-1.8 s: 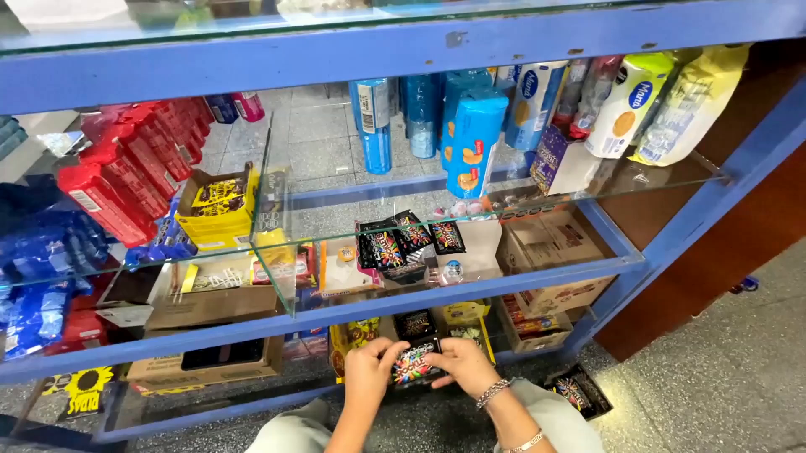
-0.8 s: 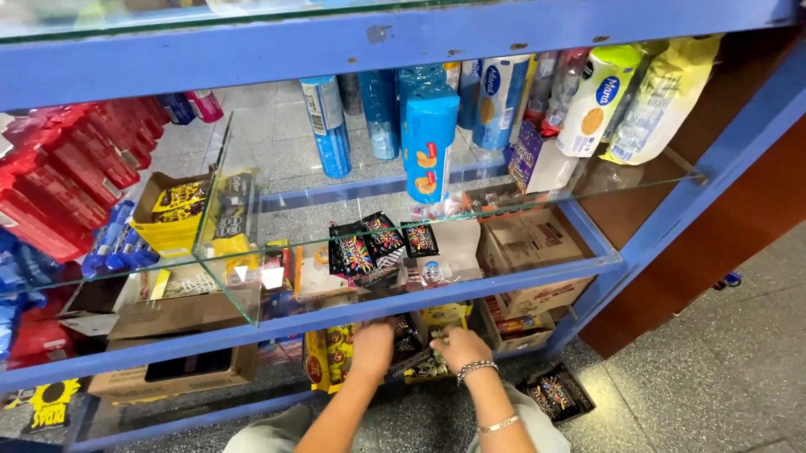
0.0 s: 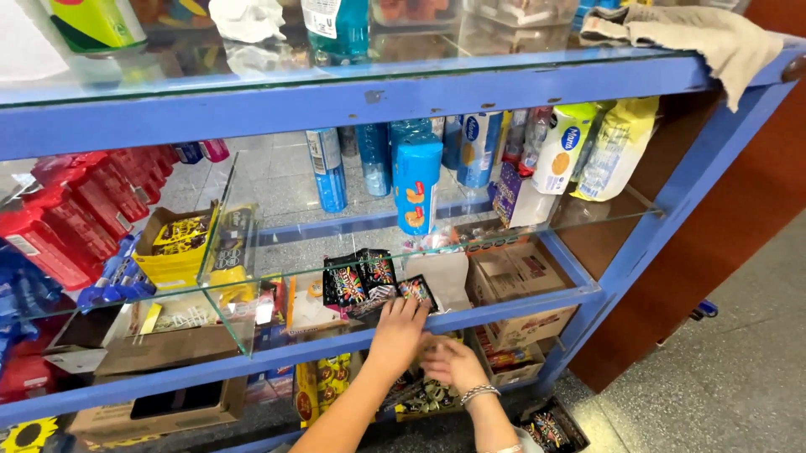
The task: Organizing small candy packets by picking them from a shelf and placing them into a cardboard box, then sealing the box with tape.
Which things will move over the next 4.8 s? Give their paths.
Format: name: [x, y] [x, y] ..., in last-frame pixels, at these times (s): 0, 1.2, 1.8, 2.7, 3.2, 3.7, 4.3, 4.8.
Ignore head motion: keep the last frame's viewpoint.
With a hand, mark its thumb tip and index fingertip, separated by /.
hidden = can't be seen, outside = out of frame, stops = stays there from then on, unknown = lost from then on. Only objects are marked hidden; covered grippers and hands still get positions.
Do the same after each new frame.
black candy packet: [417, 293] [385, 388] [392, 379] [397, 371] hidden hidden hidden hidden
black candy packet: [348, 284] [348, 284] [348, 284] [348, 284] [348, 284] [345, 281] [375, 379] [368, 403]
left hand: [427, 333]/[426, 300] [370, 378]/[371, 376] [372, 365]/[375, 360] [379, 382]/[384, 378] [378, 380]/[395, 374] [387, 333]/[360, 290] [342, 414]/[364, 404] [359, 387]/[362, 397]
right hand: [430, 347]/[428, 341] [389, 386]/[389, 378] [423, 373]/[430, 368] [418, 398]/[405, 377] [421, 395]/[405, 376] [407, 381]/[407, 374] [385, 378]/[389, 363] [376, 378]/[378, 404]

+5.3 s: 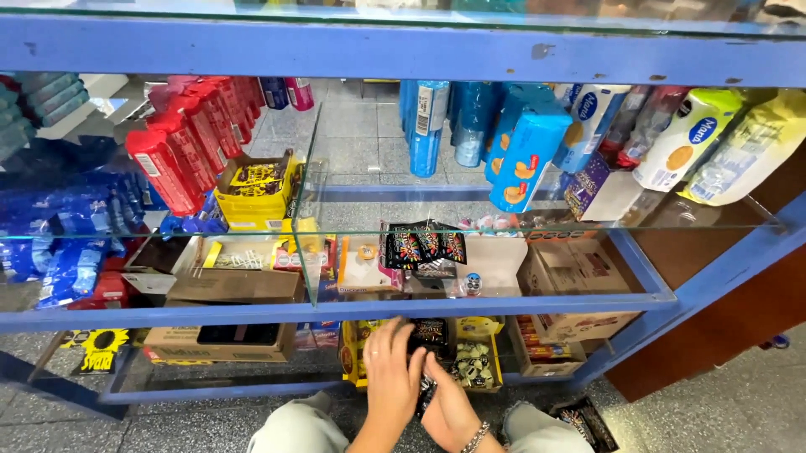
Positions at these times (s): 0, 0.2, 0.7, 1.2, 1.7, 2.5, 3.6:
black candy packet: [424, 388] [424, 387] [422, 386] [418, 338] hidden hidden hidden
black candy packet: [451, 244] [451, 244] [451, 244] [451, 244] [451, 244] [451, 247] [440, 373]
left hand: [421, 348]/[411, 326] [440, 363]/[443, 352] [410, 355]/[397, 376] [410, 336]/[404, 329] [414, 332]/[420, 315] [452, 298]/[448, 299] [448, 367]/[442, 344]
right hand: [429, 353]/[411, 352] [439, 354]/[408, 349] [423, 385]/[424, 369] [468, 342]/[467, 339] [458, 349]/[458, 347] [475, 339]/[470, 339] [456, 379]/[415, 371]

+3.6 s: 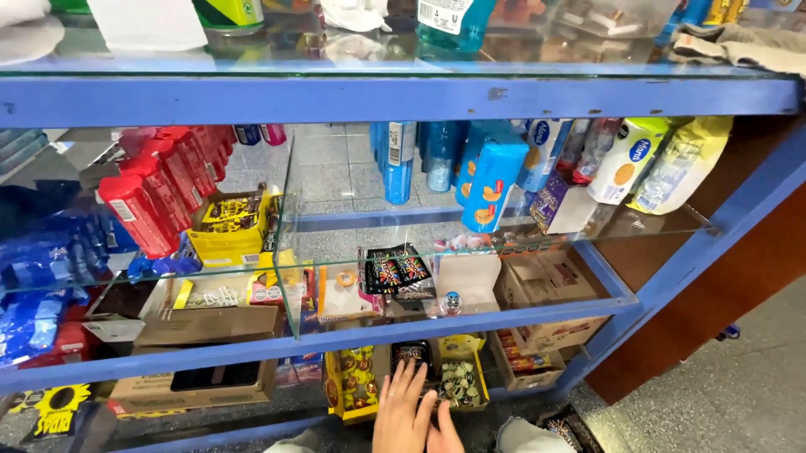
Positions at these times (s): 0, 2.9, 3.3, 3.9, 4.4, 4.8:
black candy packet: [411, 266] [413, 259] [440, 357] [425, 395] [414, 424] [433, 412]
left hand: [437, 385]/[429, 363] [422, 299]/[420, 281] [421, 351]/[445, 318] [452, 385]/[439, 349] [393, 364]/[411, 380] [418, 388]/[403, 410]

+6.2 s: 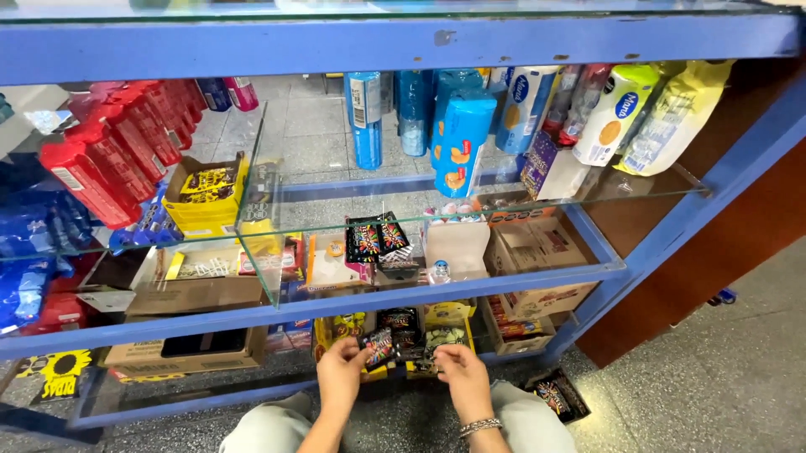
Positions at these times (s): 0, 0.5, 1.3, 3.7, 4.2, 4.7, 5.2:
black candy packet: [379, 349] [400, 329] hidden hidden hidden hidden hidden
black candy packet: [392, 233] [392, 233] [392, 233] [384, 371] [413, 369] [393, 372] [401, 324]
left hand: [371, 350]/[361, 343] [388, 328]/[390, 311] [406, 341]/[409, 343] [394, 339]/[384, 325] [402, 377]/[401, 366] [389, 370]/[376, 355] [390, 339]/[392, 338]
right hand: [438, 353]/[434, 351] [435, 352]/[427, 354] [427, 353]/[417, 358] unknown

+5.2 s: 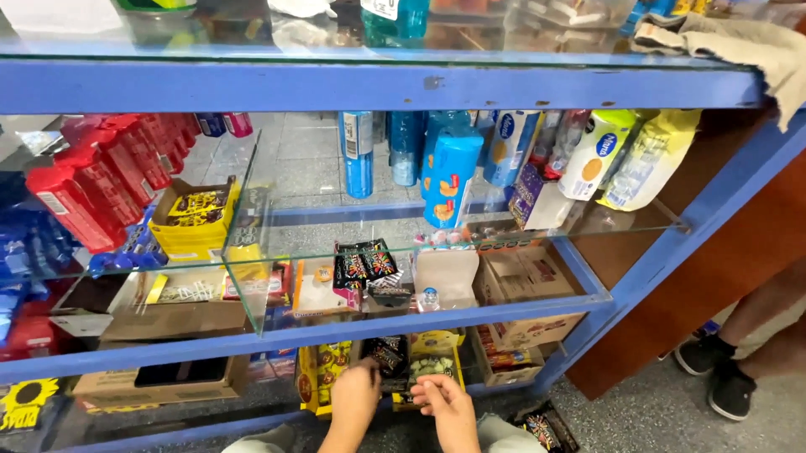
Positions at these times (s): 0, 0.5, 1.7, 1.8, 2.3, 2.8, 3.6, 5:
black candy packet: [379, 260] [379, 260] [376, 266] [384, 300] [373, 367] [361, 443] [389, 423] outside
left hand: [374, 373]/[375, 372] [383, 368]/[386, 360] [377, 314]/[386, 287] [385, 349]/[401, 316] [426, 411]/[418, 368] [354, 374]/[357, 362] [402, 429]/[404, 422] [365, 436]/outside
right hand: [428, 378]/[416, 379] [423, 376]/[413, 376] [423, 374]/[413, 378] [437, 366]/[418, 368] [429, 385]/[388, 382] [357, 447]/[355, 409] [396, 392]/[401, 384] [391, 434]/[398, 444]

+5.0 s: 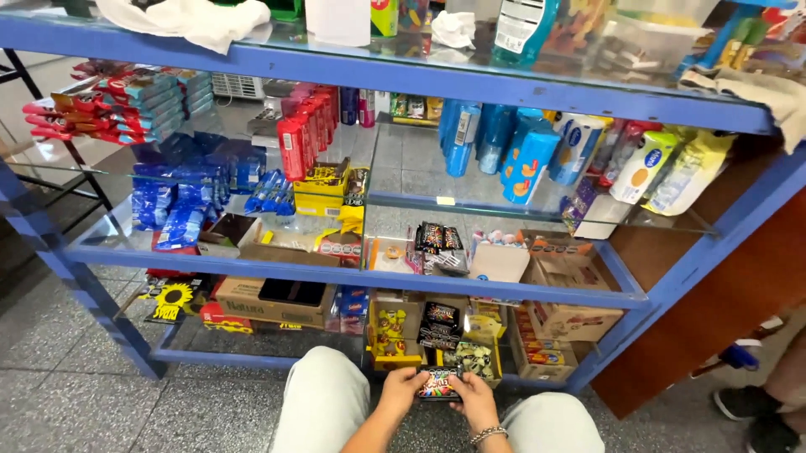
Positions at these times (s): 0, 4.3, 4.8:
left hand: [428, 372]/[419, 386] [471, 336]/[476, 320] [498, 339]/[493, 307]
right hand: [449, 375]/[455, 384] [486, 318]/[455, 306] unknown

